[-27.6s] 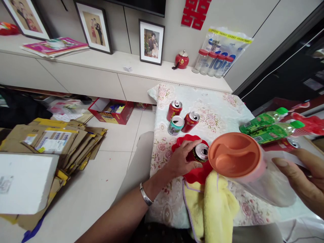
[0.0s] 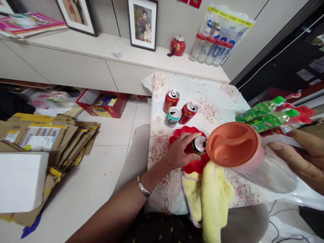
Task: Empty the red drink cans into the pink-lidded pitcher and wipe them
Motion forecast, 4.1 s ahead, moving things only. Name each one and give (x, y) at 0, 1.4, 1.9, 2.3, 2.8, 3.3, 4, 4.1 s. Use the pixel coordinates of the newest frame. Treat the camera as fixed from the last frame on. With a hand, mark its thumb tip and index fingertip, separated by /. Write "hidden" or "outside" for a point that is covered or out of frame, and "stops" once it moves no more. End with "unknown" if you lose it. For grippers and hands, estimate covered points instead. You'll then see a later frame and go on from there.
clear pitcher with pink lid: (249, 157) (243, 152) (264, 144) (256, 135) (252, 134) (274, 134) stops
yellow towel: (209, 196) (209, 196) (209, 196) (209, 196) (209, 196) (209, 196) (223, 194) (220, 192)
right hand: (270, 149)/(277, 147) (279, 143)/(285, 159) (319, 145)/(315, 158) (322, 143)/(290, 151) (298, 142)/(274, 143) (220, 184)/(220, 174) (241, 160)/(239, 158) (230, 150)/(228, 148)

